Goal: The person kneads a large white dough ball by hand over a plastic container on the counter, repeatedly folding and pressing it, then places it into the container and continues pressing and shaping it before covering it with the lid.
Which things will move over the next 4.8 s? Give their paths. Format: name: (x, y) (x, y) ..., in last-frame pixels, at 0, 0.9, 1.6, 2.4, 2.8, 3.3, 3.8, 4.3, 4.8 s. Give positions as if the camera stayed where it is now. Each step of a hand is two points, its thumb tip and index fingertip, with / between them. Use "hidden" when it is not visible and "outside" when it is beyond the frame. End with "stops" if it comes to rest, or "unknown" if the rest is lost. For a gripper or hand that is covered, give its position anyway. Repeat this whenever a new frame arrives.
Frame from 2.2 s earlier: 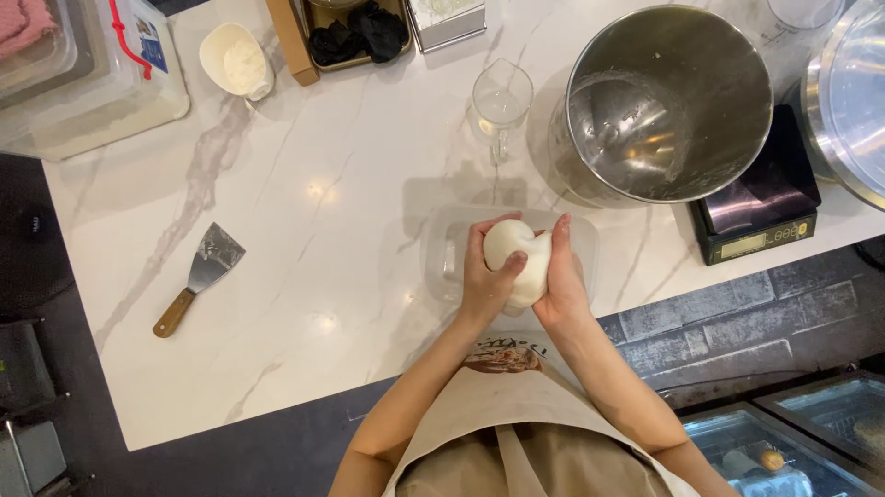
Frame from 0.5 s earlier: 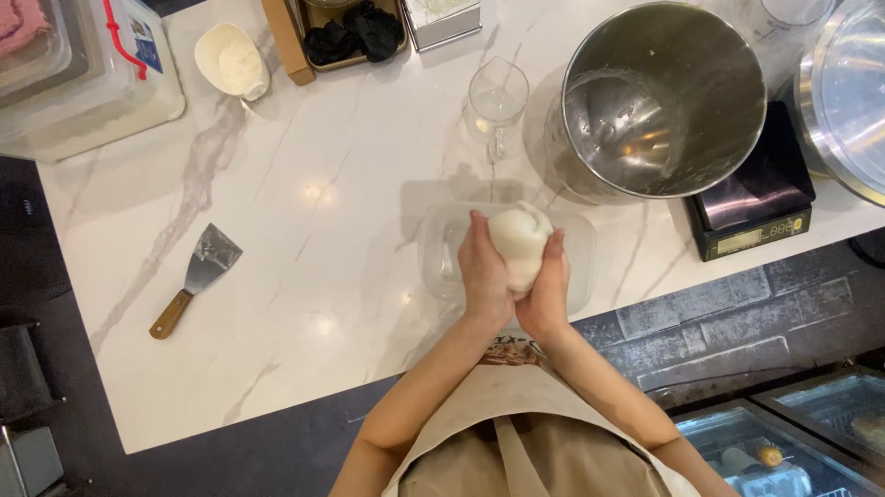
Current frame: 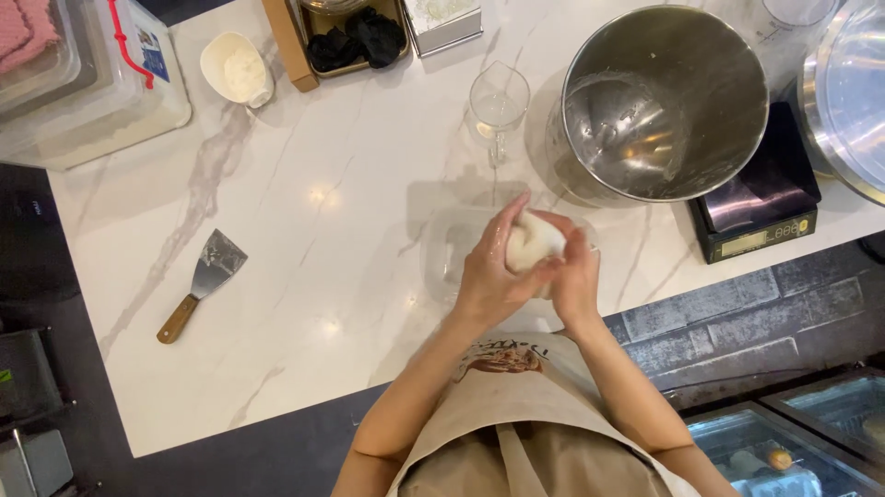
white dough ball: (532, 246) (522, 250) (531, 256) (530, 273) (518, 278) (524, 278) (501, 257) (521, 254) (528, 246)
left hand: (554, 255)/(525, 195) (509, 238)/(499, 211) (461, 225)/(497, 213) (478, 223)/(514, 236) (497, 224)/(524, 225) (494, 231)/(522, 222) (469, 235)/(498, 221) (495, 221)/(498, 218) (500, 222)/(518, 200)
right hand: (593, 225)/(542, 209) (588, 230)/(534, 217) (595, 212)/(554, 217) (574, 201)/(557, 232) (521, 224)/(516, 212) (492, 218)/(469, 200) (533, 236)/(519, 195) (565, 225)/(503, 219) (550, 227)/(560, 195)

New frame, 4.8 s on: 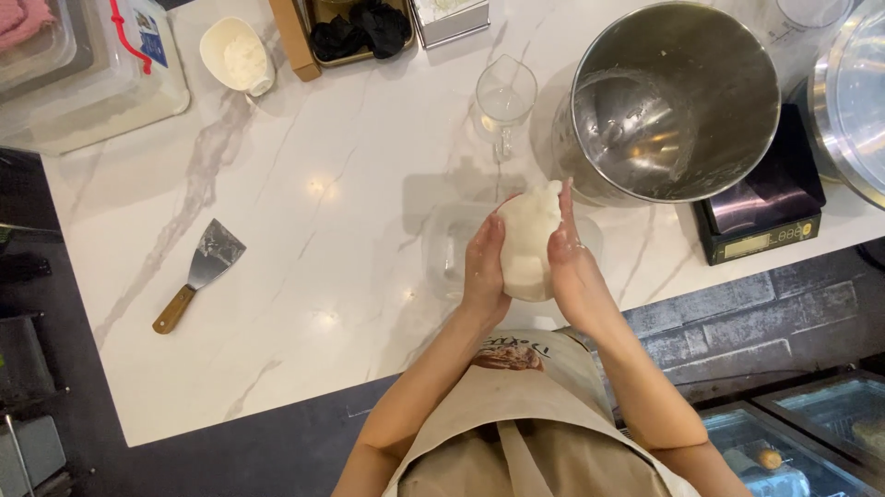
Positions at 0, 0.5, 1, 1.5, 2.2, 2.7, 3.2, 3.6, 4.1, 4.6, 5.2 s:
white dough ball: (528, 244) (512, 241) (530, 271) (548, 255) (533, 263) (509, 246) (529, 265) (530, 283) (546, 272) (530, 266) (520, 268)
left hand: (500, 219)/(519, 197) (458, 200)/(505, 190) (495, 214)/(504, 195) (437, 222)/(468, 189) (518, 240)/(535, 232) (512, 233)/(514, 221) (483, 224)/(459, 186) (498, 234)/(522, 222) (516, 249)/(538, 249) (508, 242)/(530, 247) (533, 239)/(472, 220)
right hand: (551, 225)/(562, 192) (542, 241)/(546, 190) (565, 225)/(514, 222) (559, 221)/(539, 214) (546, 219)/(555, 217) (515, 298)/(495, 245) (532, 279)/(508, 254) (516, 231)/(499, 254) (547, 276)/(544, 287) (538, 291)/(527, 226) (526, 261)/(512, 251)

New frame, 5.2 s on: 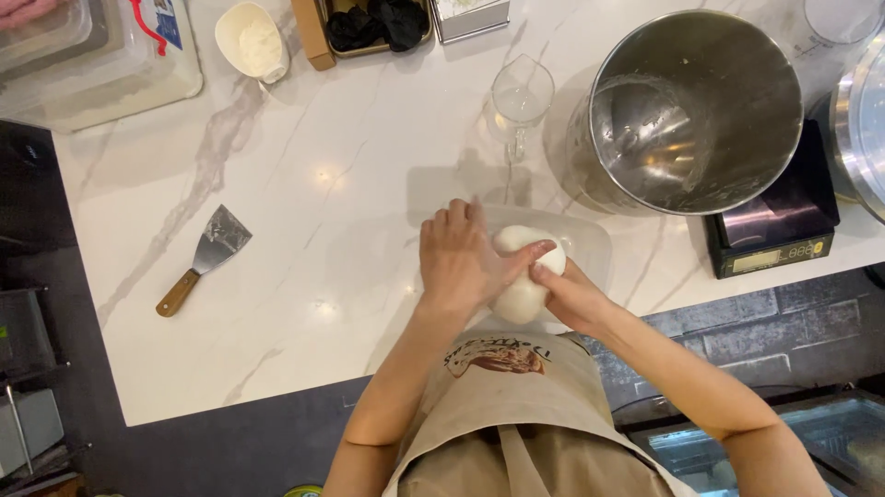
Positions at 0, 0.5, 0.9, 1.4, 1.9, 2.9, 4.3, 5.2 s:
white dough ball: (527, 273) (535, 282) (543, 279) (523, 268) (528, 276) (508, 271) (535, 266) (531, 267)
left hand: (542, 245)/(482, 222) (497, 235)/(531, 232) (513, 243)/(536, 232) (520, 235)/(523, 231) (535, 235)/(517, 201) (478, 243)/(525, 231) (461, 228)/(470, 262) (454, 246)/(441, 236)
right hand: (533, 267)/(519, 256) (537, 250)/(526, 265) (579, 248)/(574, 270) (540, 253)/(532, 235) (562, 230)/(517, 226) (488, 247)/(516, 245) (522, 271)/(507, 245) (557, 228)/(527, 233)

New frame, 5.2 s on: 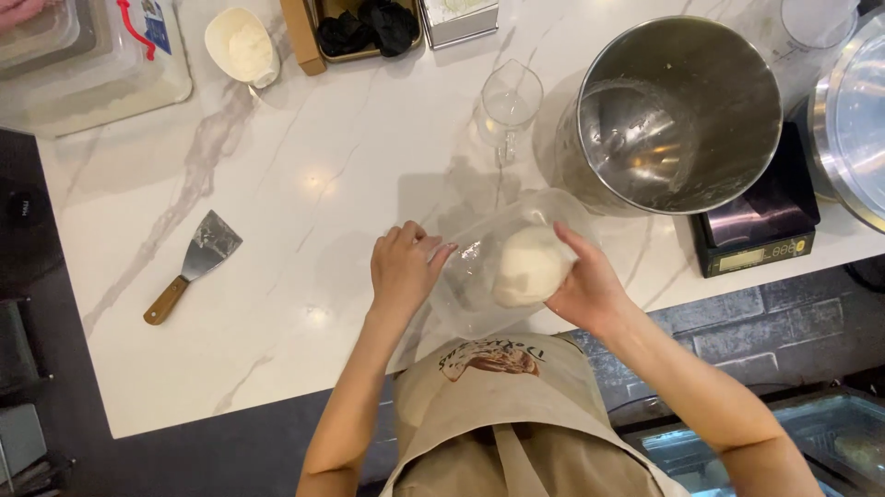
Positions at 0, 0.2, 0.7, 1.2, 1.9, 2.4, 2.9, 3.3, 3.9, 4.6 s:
left hand: (452, 247)/(439, 237) (451, 263)/(441, 269) (470, 300)/(461, 317) (507, 271)/(485, 236) (545, 284)/(546, 271) (549, 282)/(543, 267) (550, 279)/(532, 263) (553, 238)/(533, 237) (528, 249)/(510, 245) (542, 262)/(523, 200)
right hand: (555, 228)/(525, 233) (537, 248)/(525, 239) (542, 213)/(521, 221) (545, 223)/(526, 227) (535, 232)/(516, 243) (574, 239)/(578, 270) (608, 275)/(592, 281) (588, 277)/(577, 279) (571, 284)/(564, 268) (571, 285)/(567, 267)

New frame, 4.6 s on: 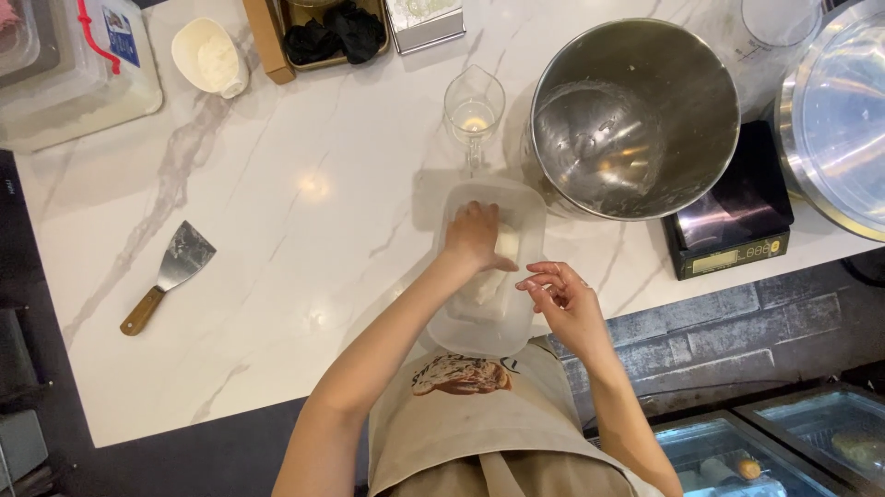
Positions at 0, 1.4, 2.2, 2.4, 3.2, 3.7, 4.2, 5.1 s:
white dough ball: (492, 262) (504, 252) (513, 261) (509, 270) (499, 261) (455, 287) stops
clear rectangular plastic container: (487, 266) (487, 266) (487, 266) (487, 266) (487, 266) (487, 266) (467, 272) (480, 285)
left hand: (510, 264)/(490, 202) (506, 261)/(467, 225) (499, 256)/(463, 226) (499, 252)/(483, 238) (496, 279)/(491, 275) (465, 237)/(475, 232) (477, 333)/(470, 330) (491, 253)/(481, 249)
right hand: (532, 287)/(529, 269) (531, 291)/(534, 271) (542, 294)/(540, 271) (542, 291)/(540, 269) (540, 288)/(538, 270) (514, 322)/(491, 309) (546, 246)/(540, 224) (497, 243)/(497, 245)

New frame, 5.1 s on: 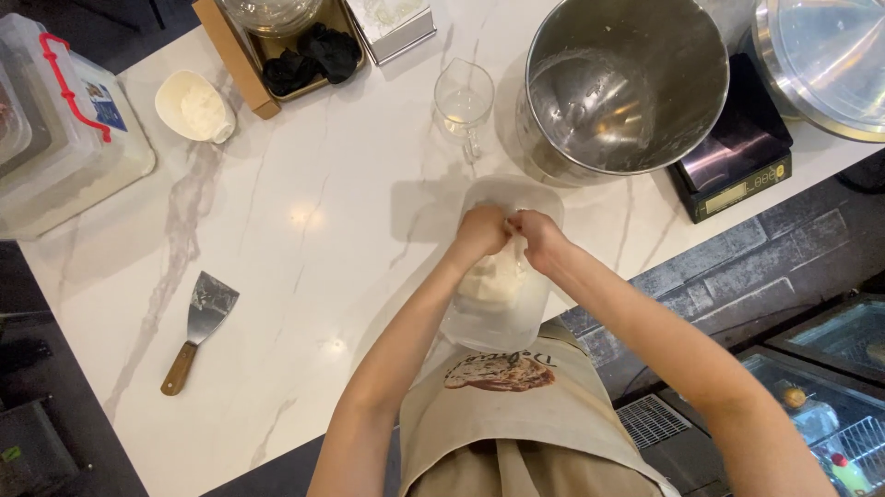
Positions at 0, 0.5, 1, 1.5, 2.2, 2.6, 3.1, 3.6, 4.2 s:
left hand: (507, 232)/(497, 230) (499, 225)/(500, 201) (491, 249)/(488, 234) (495, 237)/(503, 205) (489, 217)/(490, 201) (494, 241)/(507, 214) (508, 253)/(518, 239) (516, 274)/(508, 251) (516, 264)/(522, 246)
right hand: (511, 221)/(511, 224) (499, 246)/(502, 232) (495, 227)/(505, 217) (502, 222)/(507, 209) (515, 188)/(515, 193) (565, 212)/(531, 201) (578, 254)/(553, 234) (577, 258)/(554, 242) (568, 257)/(547, 242)

